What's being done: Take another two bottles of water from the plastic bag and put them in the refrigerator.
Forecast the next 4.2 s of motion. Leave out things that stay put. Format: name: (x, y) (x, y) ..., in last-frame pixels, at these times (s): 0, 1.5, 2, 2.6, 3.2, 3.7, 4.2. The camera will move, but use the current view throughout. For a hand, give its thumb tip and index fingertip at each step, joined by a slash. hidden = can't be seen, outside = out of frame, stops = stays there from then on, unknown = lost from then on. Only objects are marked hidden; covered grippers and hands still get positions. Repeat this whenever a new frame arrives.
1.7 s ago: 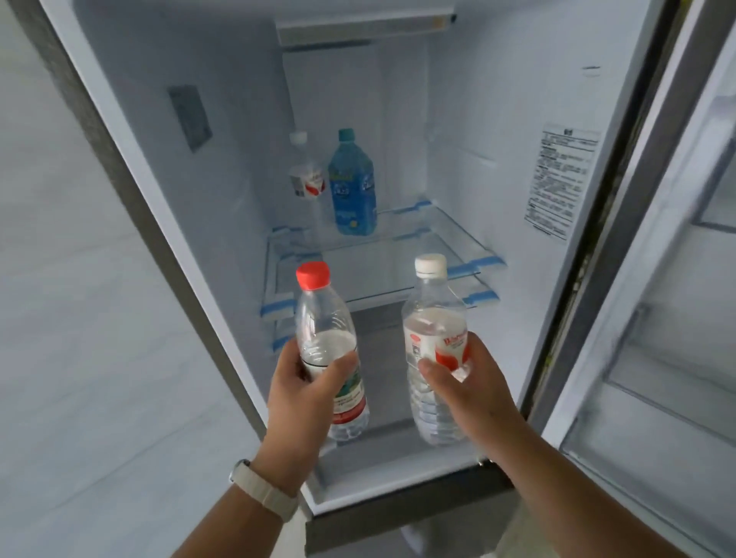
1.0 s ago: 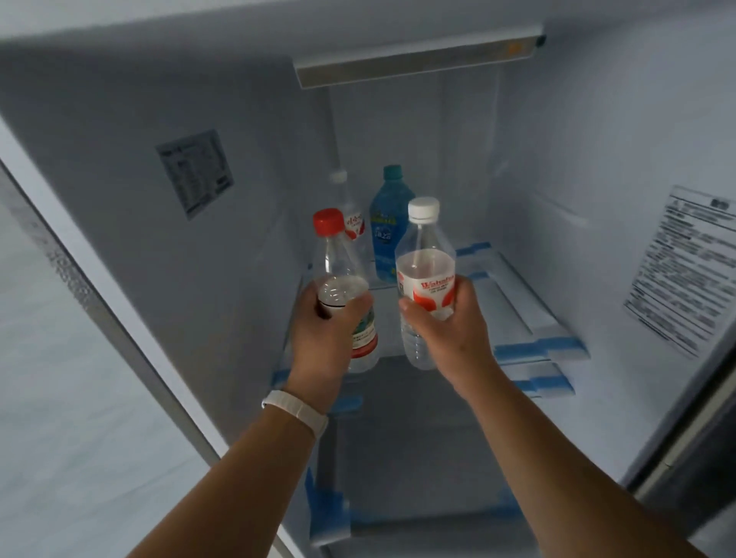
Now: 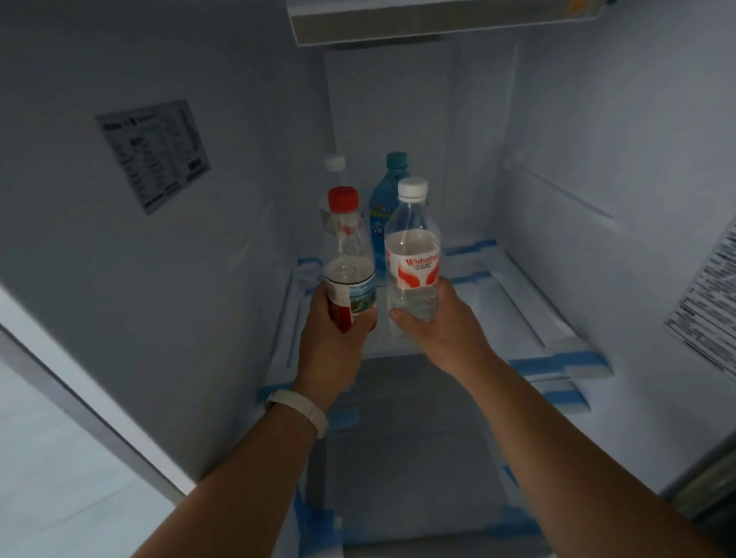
red-capped water bottle: (350, 274) (352, 252) (352, 252) (352, 252) hidden hidden hidden
white-capped water bottle with red and white label: (413, 261) (402, 246) (402, 246) hidden hidden hidden hidden
left hand: (376, 312)/(344, 279) (377, 377)/(364, 340) (355, 536)/(342, 478) outside unknown
right hand: (390, 309)/(413, 278) (421, 374)/(430, 341) (389, 506)/(393, 464) outside unknown

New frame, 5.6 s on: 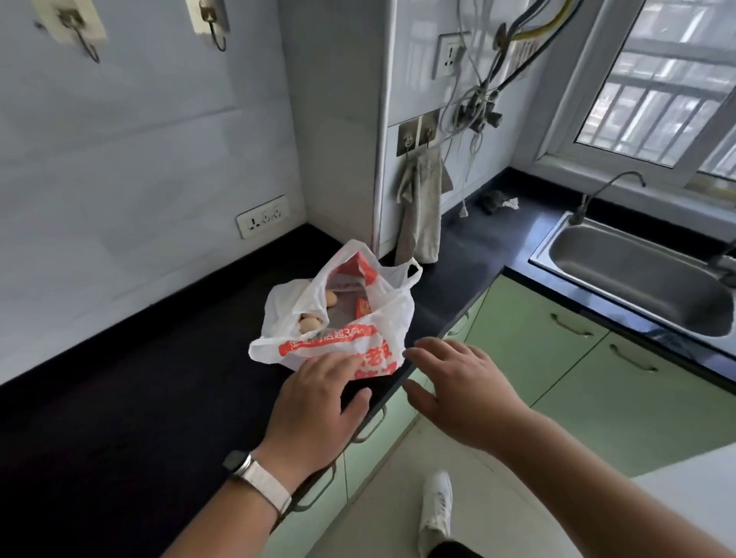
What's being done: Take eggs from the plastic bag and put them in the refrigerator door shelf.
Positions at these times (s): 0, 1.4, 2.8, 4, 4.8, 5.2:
light brown egg: hidden (321, 294) (317, 296) (341, 288) (380, 384) outside
light brown egg: (329, 299) (336, 267) (337, 285) (383, 257) (401, 304) (393, 457)
left hand: (368, 385)/(363, 363) (319, 296)/(315, 290) (326, 297)/(316, 296) (354, 278)/(350, 284) (379, 362)/(369, 365) (389, 556)/outside
right hand: (401, 380)/(400, 350) (337, 279)/(327, 274) (332, 304)/(324, 292) (368, 272)/(365, 266) (394, 327)/(386, 316) (393, 498)/(376, 483)

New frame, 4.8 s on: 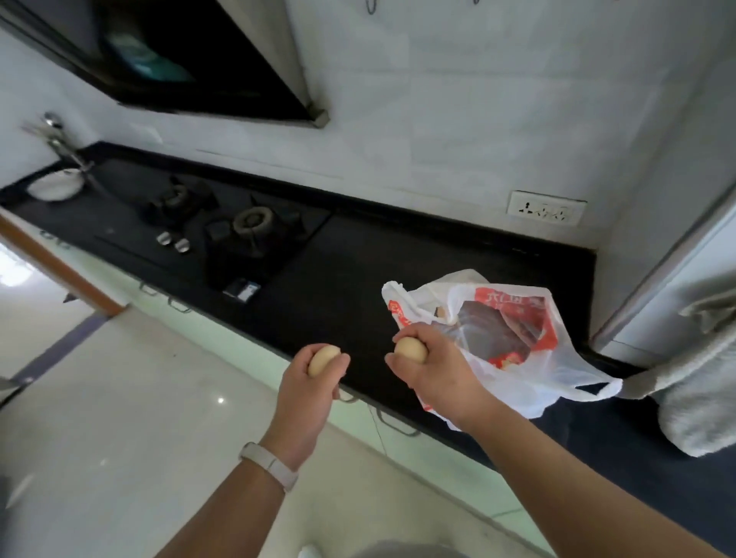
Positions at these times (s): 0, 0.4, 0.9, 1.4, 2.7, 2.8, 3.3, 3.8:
light brown egg: (324, 360) (185, 400) outside outside outside outside outside outside
light brown egg: (411, 350) (259, 370) outside outside outside outside outside outside
left hand: (345, 353)/(342, 347) (199, 393)/(194, 391) outside outside outside outside outside outside
right hand: (385, 354)/(394, 342) (224, 384)/(232, 368) outside outside outside outside outside outside

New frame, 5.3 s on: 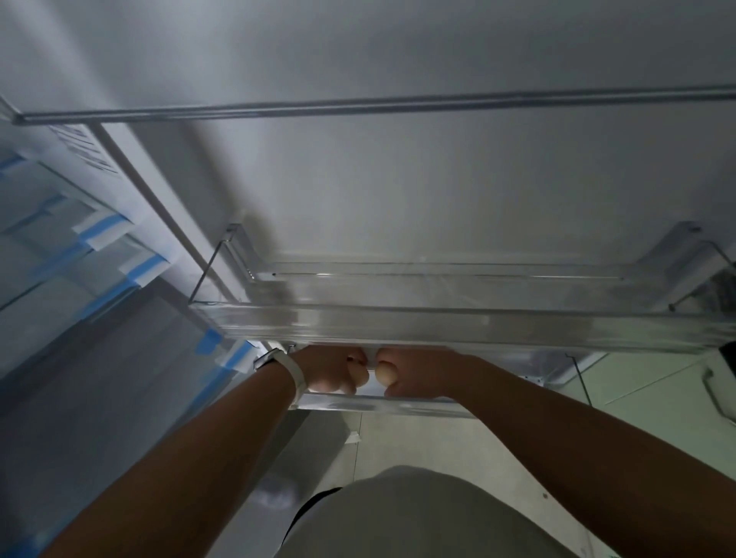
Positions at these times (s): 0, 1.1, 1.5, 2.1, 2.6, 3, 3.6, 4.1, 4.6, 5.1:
light brown egg: (358, 372) (351, 351) (351, 351) (351, 351) hidden hidden hidden hidden hidden hidden
light brown egg: (386, 373) (390, 356) (390, 356) (390, 356) hidden hidden hidden hidden hidden hidden
left hand: (352, 391)/(366, 362) (352, 430)/(366, 393) outside/(394, 524) outside unknown
right hand: (390, 389)/(385, 373) (392, 436)/(408, 404) outside unknown

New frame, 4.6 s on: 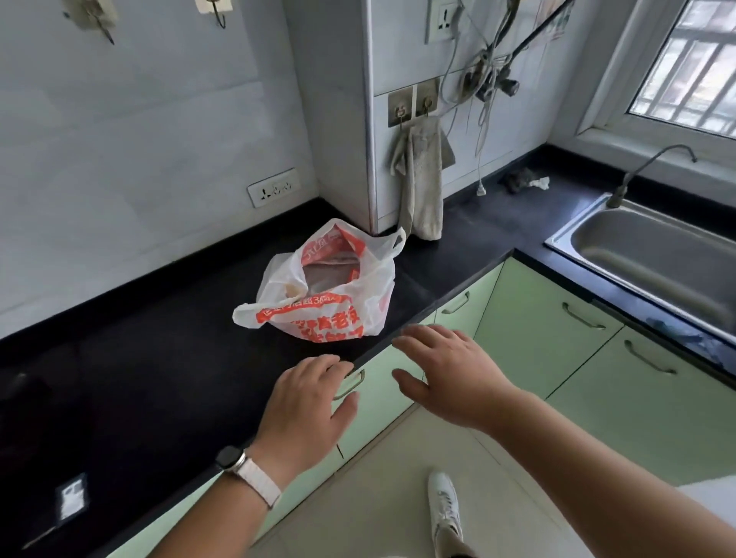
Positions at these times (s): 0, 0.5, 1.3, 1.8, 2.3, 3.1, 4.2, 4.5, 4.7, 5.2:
pale beige egg: hidden hidden hidden hidden (284, 277) (288, 290) (291, 258) (293, 248) (304, 241) (323, 232)
pale beige egg: hidden hidden hidden (297, 281) (294, 286) (298, 290) (312, 261) (320, 249) (334, 236) (351, 219)
left hand: (356, 391)/(349, 371) (384, 297)/(375, 290) (320, 273)/(317, 264) (301, 278)/(295, 271) (285, 291)/(281, 269) (295, 295)/(287, 284) (302, 262)/(297, 254) (308, 248)/(303, 244) (316, 238)/(316, 237) (332, 225)/(332, 226)
right hand: (394, 370)/(392, 342) (412, 269)/(404, 266) (334, 258)/(336, 255) (309, 270)/(306, 264) (294, 290)/(291, 274) (291, 296)/(285, 274) (304, 267)/(304, 259) (308, 254)/(308, 247) (321, 237)/(321, 238) (340, 220)/(339, 224)

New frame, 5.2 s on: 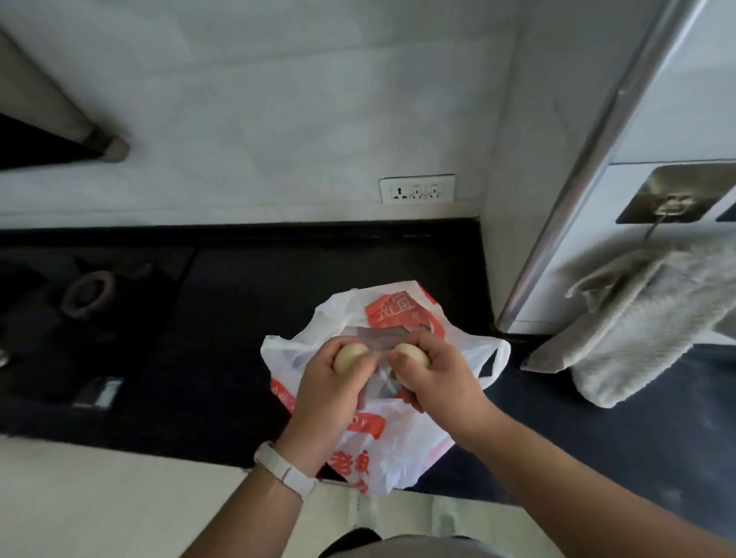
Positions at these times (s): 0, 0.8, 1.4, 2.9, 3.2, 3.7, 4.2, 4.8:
pale beige egg: (351, 358) outside hidden hidden hidden outside outside outside
pale beige egg: (411, 357) outside outside outside outside outside outside outside
left hand: (372, 354)/(375, 350) outside unknown
right hand: (390, 352)/(387, 355) outside outside outside unknown

